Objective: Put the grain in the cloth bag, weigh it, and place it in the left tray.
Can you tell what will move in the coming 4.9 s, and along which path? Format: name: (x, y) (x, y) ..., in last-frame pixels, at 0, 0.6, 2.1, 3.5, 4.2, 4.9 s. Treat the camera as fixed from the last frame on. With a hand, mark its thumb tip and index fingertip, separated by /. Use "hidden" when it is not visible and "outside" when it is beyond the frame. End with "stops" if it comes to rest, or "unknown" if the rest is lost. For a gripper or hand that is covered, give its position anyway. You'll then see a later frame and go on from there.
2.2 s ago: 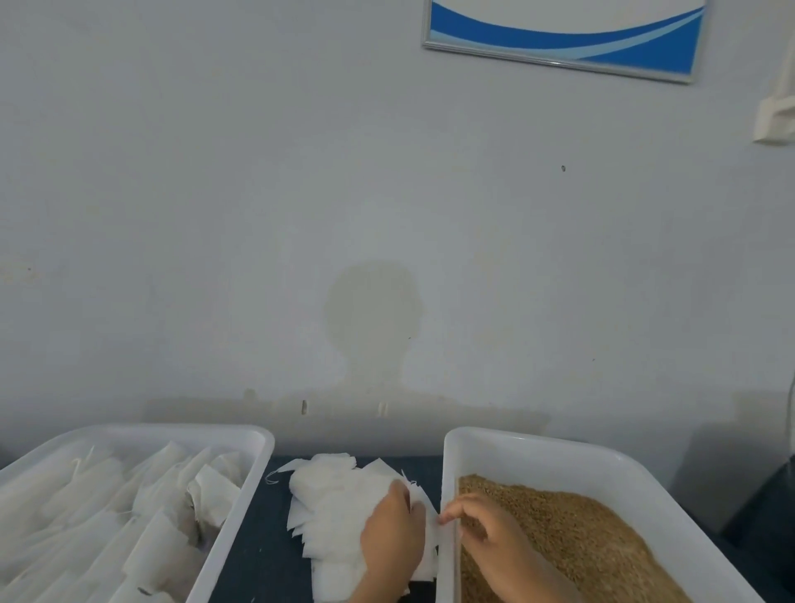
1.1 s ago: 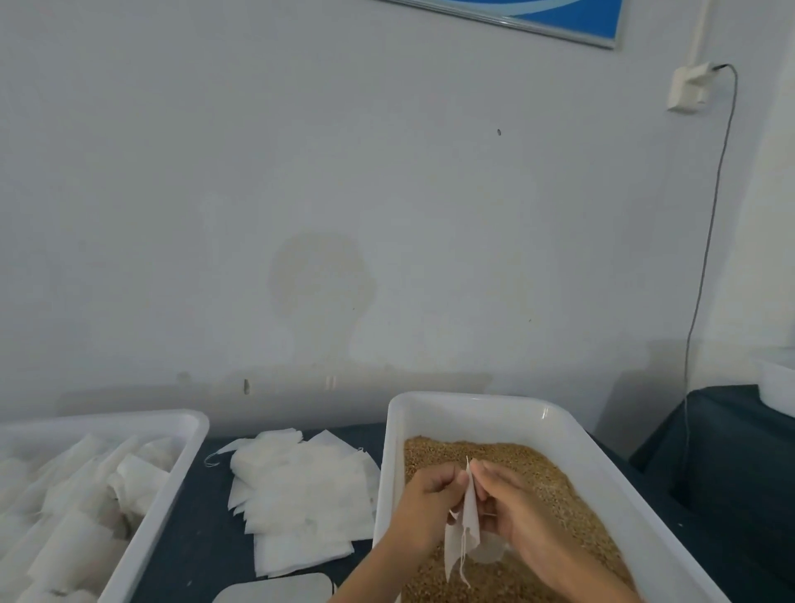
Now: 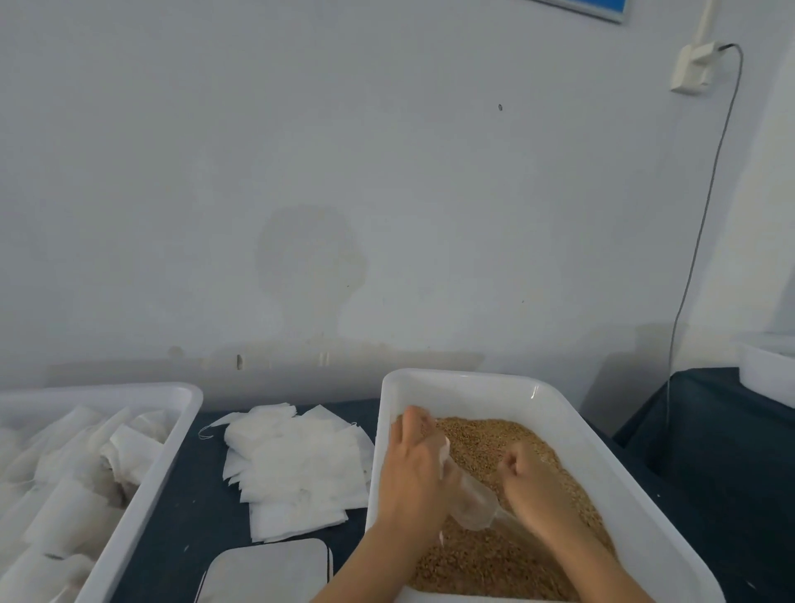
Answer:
white cloth drawstring bag: (447, 479) (460, 540) (447, 492) (439, 510) (431, 471) (332, 471)
clear plastic scoop: (487, 511) (515, 475) (540, 470) (523, 477) (490, 497) (483, 495)
left hand: (447, 449)/(447, 446) (458, 477)/(454, 459) (449, 471)/(448, 463) (458, 479)/(447, 468) (428, 435)/(417, 441) (321, 428)/(302, 432)
right hand: (491, 464)/(496, 463) (557, 478)/(539, 455) (582, 476)/(592, 481) (557, 469)/(566, 474) (517, 516)/(498, 482) (347, 450)/(357, 470)

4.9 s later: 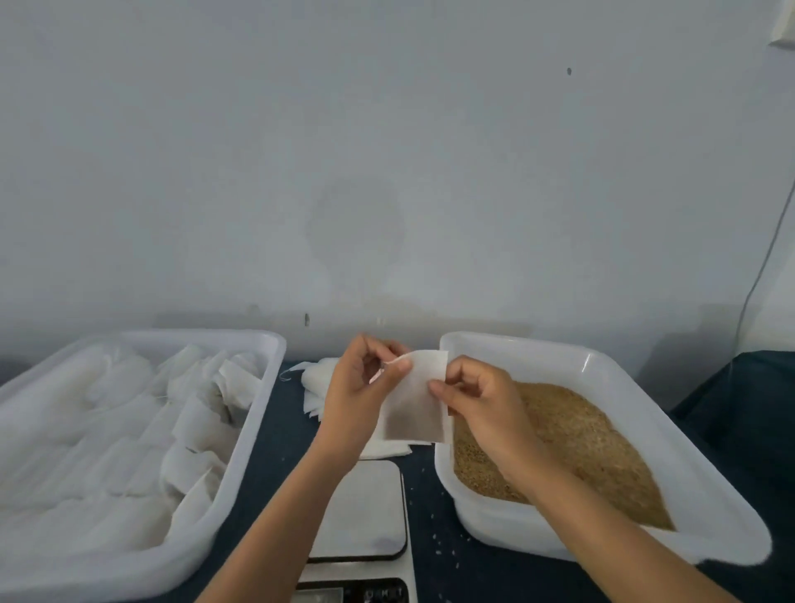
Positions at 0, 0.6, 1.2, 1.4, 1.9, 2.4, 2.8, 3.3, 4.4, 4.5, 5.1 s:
white cloth drawstring bag: (415, 398) (349, 476) (352, 481) (352, 481) (352, 481) (353, 473) (245, 367) (219, 403) (211, 420) stops
left hand: (407, 362)/(393, 363) (342, 457)/(334, 472) (283, 441)/(295, 437) (285, 449)/(295, 441) (290, 454)/(299, 444) (359, 457)/(336, 417) (241, 351)/(224, 351) (219, 414)/(214, 402) (324, 398)/(325, 396) (319, 402)/(321, 401) (376, 355)/(371, 350)
right hand: (428, 382)/(439, 397) (363, 454)/(370, 467) (402, 457)/(392, 445) (405, 459)/(398, 445) (400, 462)/(395, 445) (351, 446)/(354, 420) (257, 337)/(253, 314) (234, 425)/(252, 426) (379, 423)/(407, 405) (387, 422)/(404, 408) (420, 342)/(429, 351)

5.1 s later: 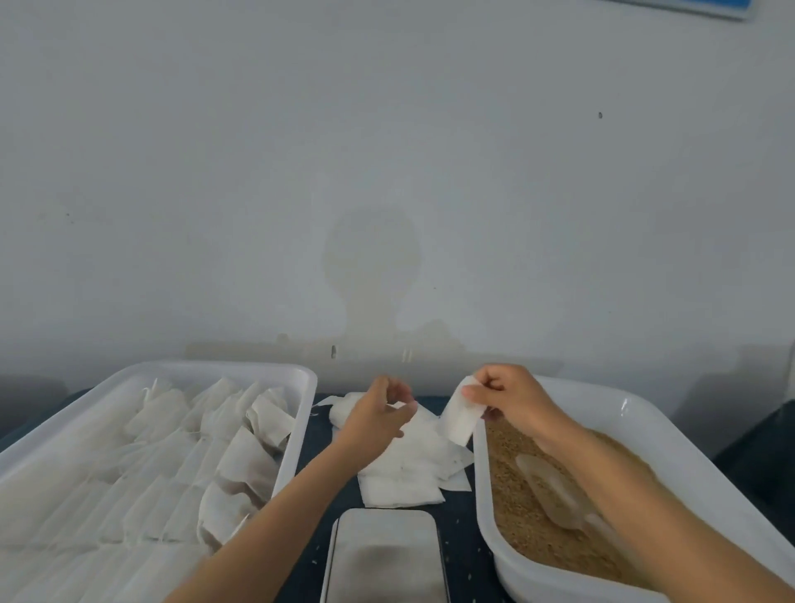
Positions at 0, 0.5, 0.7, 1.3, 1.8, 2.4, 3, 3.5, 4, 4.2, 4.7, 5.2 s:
white cloth drawstring bag: (462, 412) (587, 464) (578, 471) (596, 494) (580, 507) (583, 514) (552, 454) (535, 502) (541, 460) (542, 478) (554, 499) (553, 494)
clear plastic scoop: (565, 500) (565, 500) (565, 500) (565, 500) (565, 500) (565, 500) (577, 511) (577, 484) (548, 439) (589, 438) (638, 469) (633, 464)
left hand: (415, 399)/(409, 393) (578, 446)/(576, 453) (565, 445)/(559, 447) (621, 508)/(598, 498) (590, 470)/(590, 494) (576, 476)/(585, 482) (563, 447)/(561, 457) (540, 477)/(545, 468) (524, 481)/(543, 464) (526, 481)/(544, 460) (548, 475)/(556, 471) (564, 483)/(562, 477)
right hand: (461, 387)/(472, 398) (596, 444)/(576, 444) (593, 459)/(593, 478) (582, 461)/(571, 479) (582, 463)/(574, 476) (596, 485)/(599, 499) (579, 522)/(581, 499) (593, 478)/(609, 489) (566, 453)/(572, 460) (613, 458)/(624, 458) (690, 483)/(684, 472) (677, 465)/(662, 447)

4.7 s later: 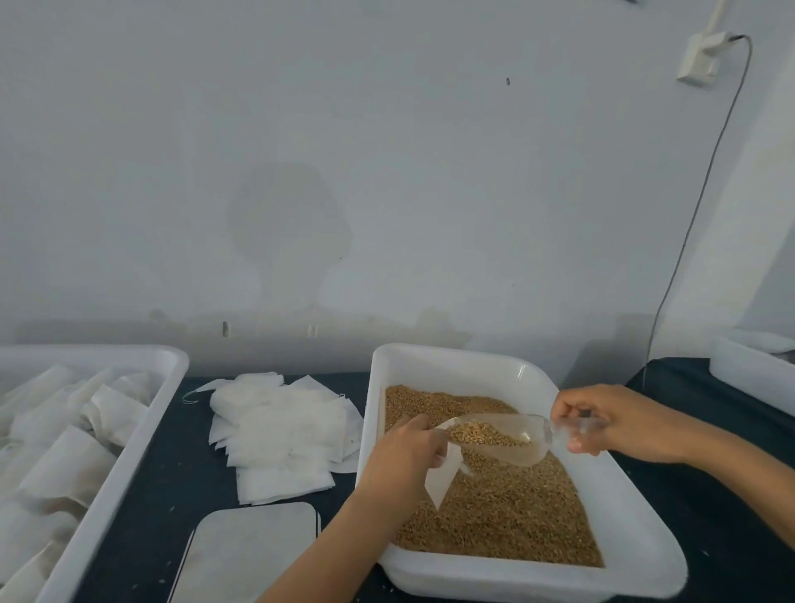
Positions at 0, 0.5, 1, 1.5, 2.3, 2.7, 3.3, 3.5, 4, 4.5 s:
white cloth drawstring bag: (442, 472) (441, 468) (433, 474) (424, 460) (405, 407) (264, 502) (257, 534) stops
clear plastic scoop: (515, 439) (511, 434) (510, 443) (477, 461) (460, 467) stops
left hand: (437, 450)/(445, 445) (450, 457)/(449, 451) (432, 447)/(435, 442) (415, 416)/(418, 426) (387, 404)/(386, 402) (244, 482)/(219, 511) (217, 503)/(206, 494) (174, 506)/(176, 500) (172, 514)/(179, 508) (240, 507)/(232, 508)
right hand: (561, 448)/(556, 438) (550, 431)/(539, 415) (552, 451)/(549, 442) (488, 461)/(496, 455) (420, 390)/(433, 414) (286, 466)/(299, 496) (296, 500)/(287, 491) (316, 505)/(306, 488) (316, 509)/(303, 500) (289, 501)/(282, 508)

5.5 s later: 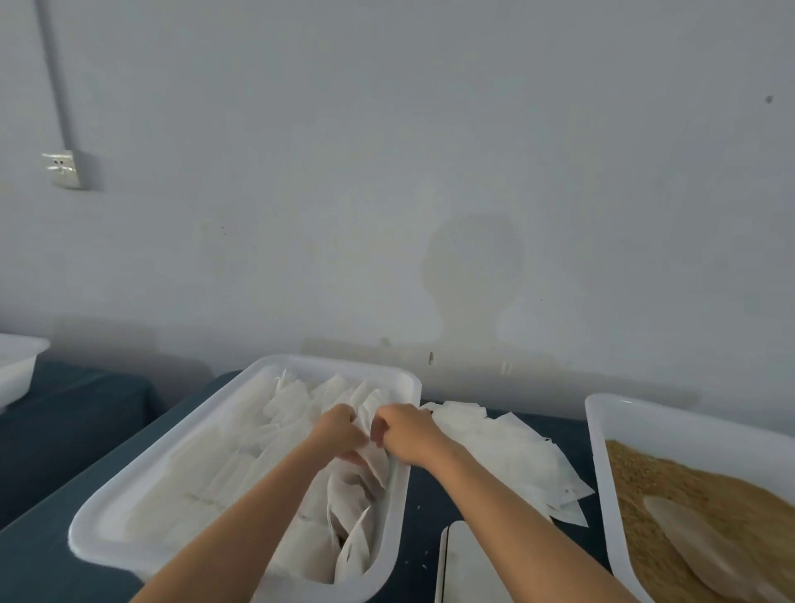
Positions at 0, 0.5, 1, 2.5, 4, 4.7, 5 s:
white cloth drawstring bag: hidden hidden hidden hidden (733, 553) (704, 546) (697, 546)
clear plastic scoop: (714, 557) (714, 557) (714, 557) (714, 557) (714, 557) (728, 564) outside
left hand: (357, 440)/(353, 431) (364, 450)/(360, 447) (382, 452)/(372, 434) (380, 401)/(390, 399) (696, 526)/(716, 524) (705, 512)/(708, 504) (698, 512)/(713, 502)
right hand: (388, 429)/(372, 434) (372, 471)/(377, 453) (450, 420)/(430, 412) (541, 448)/(532, 446) (735, 524)/(734, 541) (775, 585)/(769, 586) outside

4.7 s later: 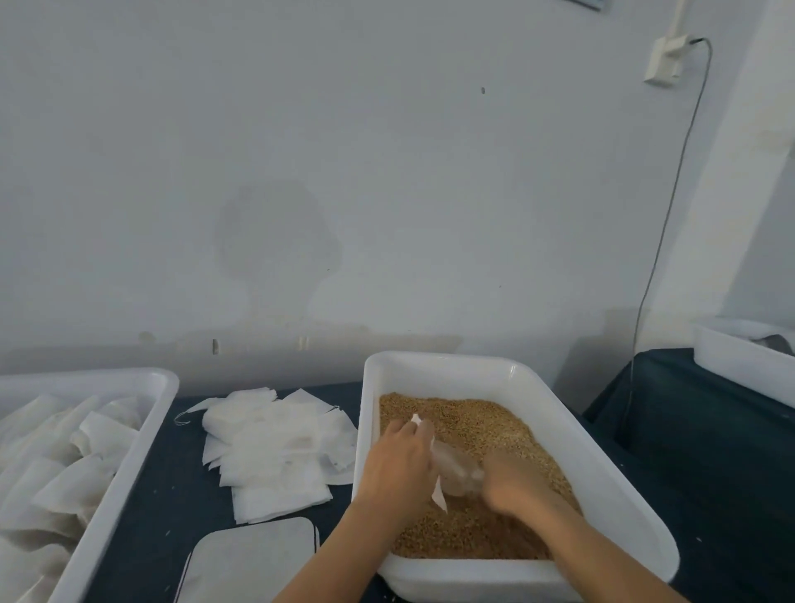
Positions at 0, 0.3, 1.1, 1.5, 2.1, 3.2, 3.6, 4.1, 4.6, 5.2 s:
white cloth drawstring bag: (432, 470) (429, 472) (428, 473) (448, 468) (426, 483) (418, 453) (416, 449) (413, 474) (411, 463) (413, 431)
clear plastic scoop: (461, 472) (542, 480) (516, 424) (520, 443) (497, 431) (478, 504) (475, 498) (480, 422) (493, 438) (461, 497)
left hand: (432, 441)/(436, 433) (430, 442)/(441, 429) (422, 440)/(435, 432) (434, 442)/(442, 444) (448, 456)/(447, 455) (408, 436)/(416, 418) (404, 434)/(413, 427) (422, 448)/(420, 445) (403, 424)/(409, 423) (399, 396)/(396, 405)
right hand: (483, 479)/(483, 480) (557, 459)/(554, 463) (530, 445)/(536, 442) (560, 456)/(570, 461) (528, 418)/(520, 403) (505, 495)/(495, 490) (512, 501)/(503, 498) (516, 417)/(503, 402) (528, 453)/(529, 457) (437, 454)/(439, 436)

